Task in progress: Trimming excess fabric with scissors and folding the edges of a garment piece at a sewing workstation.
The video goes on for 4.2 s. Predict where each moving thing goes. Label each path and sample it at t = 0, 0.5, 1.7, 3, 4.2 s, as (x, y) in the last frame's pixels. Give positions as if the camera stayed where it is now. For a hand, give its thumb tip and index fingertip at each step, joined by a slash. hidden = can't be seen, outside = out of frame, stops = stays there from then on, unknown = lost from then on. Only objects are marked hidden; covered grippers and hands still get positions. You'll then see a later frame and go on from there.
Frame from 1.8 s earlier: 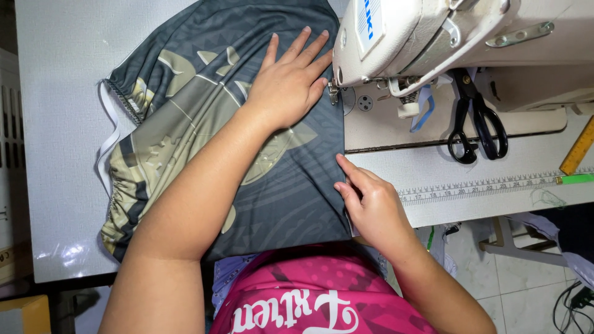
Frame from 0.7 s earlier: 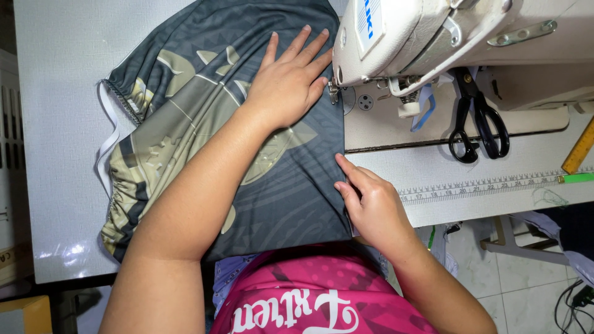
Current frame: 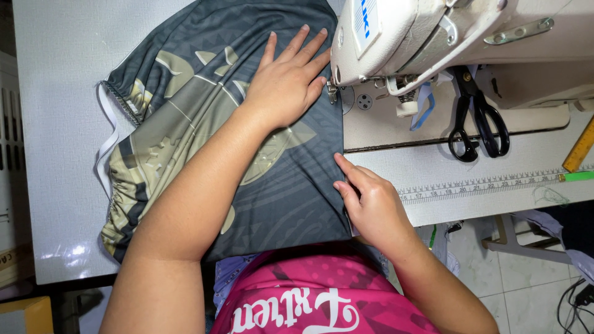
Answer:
dark grey and olive printed garment: (232, 130) (232, 130) (232, 129) (228, 121) (229, 83)
left hand: (323, 78)/(334, 48) (323, 78)/(335, 48) (323, 77)/(333, 47) (306, 39)/(310, 10) (295, 17)/outside
right hand: (338, 185)/(338, 156) (338, 185)/(338, 155) (338, 184)/(337, 156) (344, 180)/(350, 155) (335, 161)/(336, 133)

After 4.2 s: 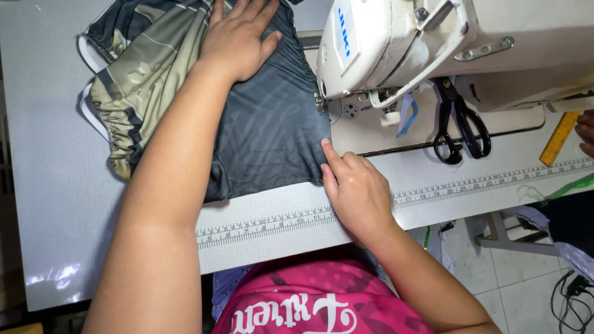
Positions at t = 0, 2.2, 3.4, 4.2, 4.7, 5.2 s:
dark grey and olive printed garment: (218, 97) hidden (186, 50) (185, 47) (174, 54) (205, 66)
right hand: (326, 169)/(326, 142) (322, 151)/(324, 131) (331, 156)/(324, 138) (333, 154)/(324, 135) (301, 154)/(291, 138) (279, 171)/(270, 142)

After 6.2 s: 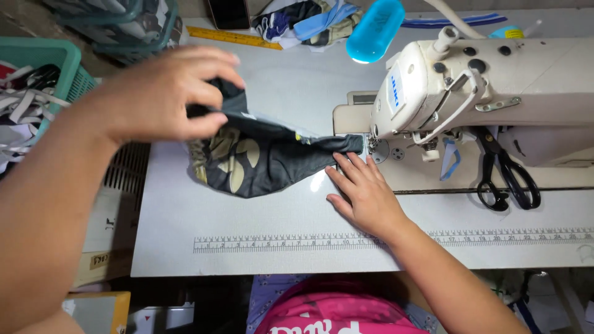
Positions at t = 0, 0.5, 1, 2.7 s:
dark grey and olive printed garment: (260, 148) (249, 177) (244, 174) (210, 185)
left hand: (219, 116)/(210, 112) (222, 149)/(217, 148) (173, 137)/(185, 136) unknown
right hand: (330, 195)/(328, 168) (317, 167)/(315, 138) (315, 146)/(314, 148) (317, 154)/(310, 137)

